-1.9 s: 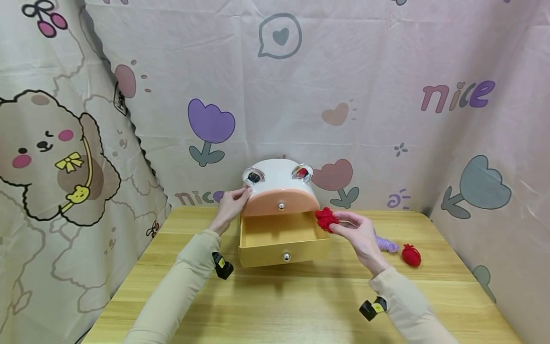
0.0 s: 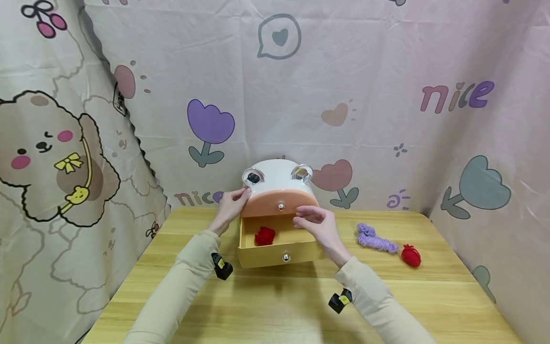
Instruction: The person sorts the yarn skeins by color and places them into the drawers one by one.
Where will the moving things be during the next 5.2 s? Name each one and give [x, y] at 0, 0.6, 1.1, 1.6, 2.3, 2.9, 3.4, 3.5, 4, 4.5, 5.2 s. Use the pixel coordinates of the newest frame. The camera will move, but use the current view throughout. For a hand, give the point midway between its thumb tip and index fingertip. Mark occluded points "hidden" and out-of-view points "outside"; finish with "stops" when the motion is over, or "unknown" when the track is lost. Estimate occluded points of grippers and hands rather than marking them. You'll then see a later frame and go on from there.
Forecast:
red yarn skein: [411, 256] [411, 256] [411, 256] [411, 256] [411, 256] [411, 256] [411, 254] [411, 254] [411, 254] [412, 251] [406, 238]
right hand: [291, 216] [323, 213] [364, 214] [397, 224] [416, 241] [414, 251] [410, 254] [409, 254] [408, 255] [408, 252] [401, 238]

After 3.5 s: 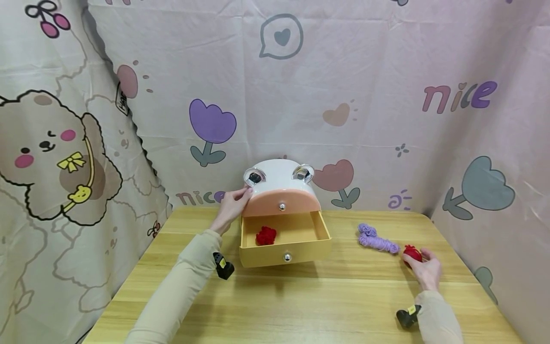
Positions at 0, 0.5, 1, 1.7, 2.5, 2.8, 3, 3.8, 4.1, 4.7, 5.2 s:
red yarn skein: [412, 254] [412, 254] [413, 252] [408, 238] [382, 223] [370, 220] [361, 219] [325, 220] [314, 220] [306, 227] [311, 226]
right hand: [411, 254] [409, 255] [409, 253] [402, 239] [376, 222] [364, 219] [355, 218] [317, 218] [307, 220] [305, 219] [312, 232]

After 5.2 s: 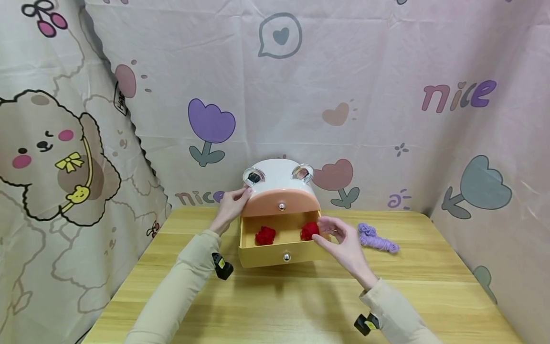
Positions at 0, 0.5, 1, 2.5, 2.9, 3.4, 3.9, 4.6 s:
yellow drawer: [285, 247] [285, 247] [285, 247] [285, 247] [284, 242] [282, 235] [281, 230] [281, 225]
right hand: [311, 231] [310, 247] [289, 262] [281, 262] [278, 256] [277, 247] [276, 238] [277, 231]

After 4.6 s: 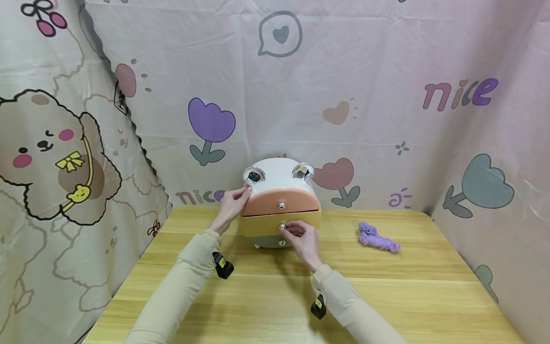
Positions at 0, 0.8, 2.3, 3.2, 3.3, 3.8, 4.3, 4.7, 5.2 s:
gray-green drawer: [279, 241] [279, 241] [281, 239] [280, 240] [280, 240] [281, 243] [281, 247] [282, 252] [283, 256]
right hand: [277, 230] [276, 228] [276, 246] [276, 246] [276, 247] [277, 252] [277, 259] [279, 266] [280, 272]

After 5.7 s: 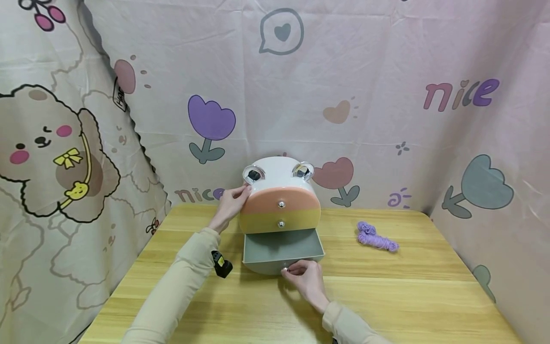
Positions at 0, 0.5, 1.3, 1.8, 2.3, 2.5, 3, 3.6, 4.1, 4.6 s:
right hand: [279, 275] [279, 276] [291, 277] [322, 261] [365, 243] [378, 240] [384, 242] [385, 245] [385, 249] [386, 251]

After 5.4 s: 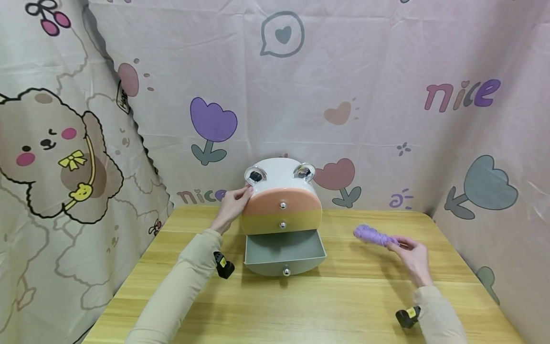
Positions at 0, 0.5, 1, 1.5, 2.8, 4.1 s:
long purple yarn skein: [376, 237] [365, 230] [354, 226] [333, 230] [295, 239] [296, 256]
right hand: [385, 243] [375, 235] [365, 230] [344, 233] [307, 238] [334, 235]

